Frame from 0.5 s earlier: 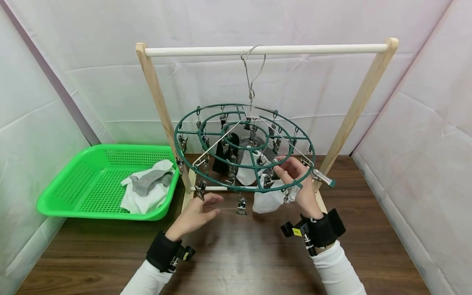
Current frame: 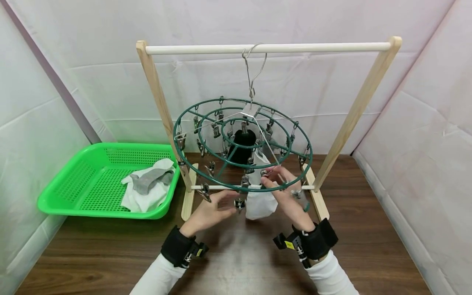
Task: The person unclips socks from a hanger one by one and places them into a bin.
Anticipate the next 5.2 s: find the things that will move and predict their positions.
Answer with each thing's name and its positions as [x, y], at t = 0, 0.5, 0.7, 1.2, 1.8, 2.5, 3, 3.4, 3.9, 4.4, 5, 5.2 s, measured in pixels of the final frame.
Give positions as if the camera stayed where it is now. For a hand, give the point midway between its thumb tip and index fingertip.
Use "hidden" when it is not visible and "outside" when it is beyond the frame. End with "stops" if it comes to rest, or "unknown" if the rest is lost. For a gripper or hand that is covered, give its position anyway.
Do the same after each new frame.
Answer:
round green clip hanger: [243, 143] [250, 142] [252, 142] [251, 142] [248, 142] [249, 142] [250, 143] stops
white sock: [261, 202] [249, 210] [246, 212] [242, 215] [240, 214] [221, 212] [183, 200] [144, 179] [123, 179] [109, 180] stops
left hand: [240, 200] [246, 200] [246, 206] [242, 204] [235, 211] [222, 203] [189, 186] [146, 168] [134, 161] [138, 159] [159, 162] unknown
right hand: [265, 175] [252, 183] [246, 184] [242, 186] [243, 188] [248, 187] [248, 187] [247, 188] [248, 189] [258, 190] [274, 166] unknown

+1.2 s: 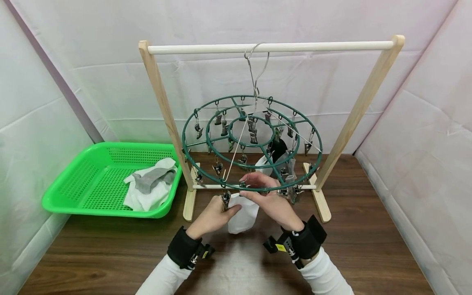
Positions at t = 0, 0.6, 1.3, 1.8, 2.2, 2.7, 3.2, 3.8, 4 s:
white sock: [243, 214] [242, 214] [223, 211] [185, 199] [146, 178] [126, 178] [112, 179] stops
left hand: [243, 204] [237, 210] [224, 203] [190, 185] [148, 167] [136, 160] [140, 158] [161, 162] unknown
right hand: [243, 185] [245, 187] [249, 186] [250, 186] [249, 188] [250, 189] [260, 189] [275, 166] unknown

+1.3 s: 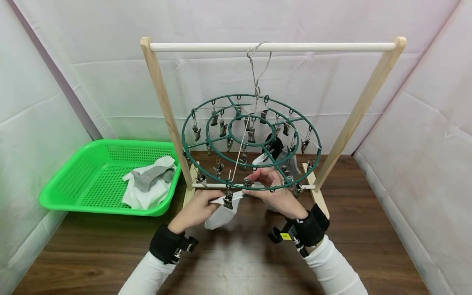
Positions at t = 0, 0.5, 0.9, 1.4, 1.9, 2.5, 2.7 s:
white sock: [223, 210] [185, 197] [147, 175] [126, 175] [113, 177] stops
left hand: [223, 202] [190, 184] [148, 165] [135, 158] [139, 156] [160, 160] unknown
right hand: [249, 186] [250, 186] [249, 187] [250, 188] [260, 189] [275, 166] unknown

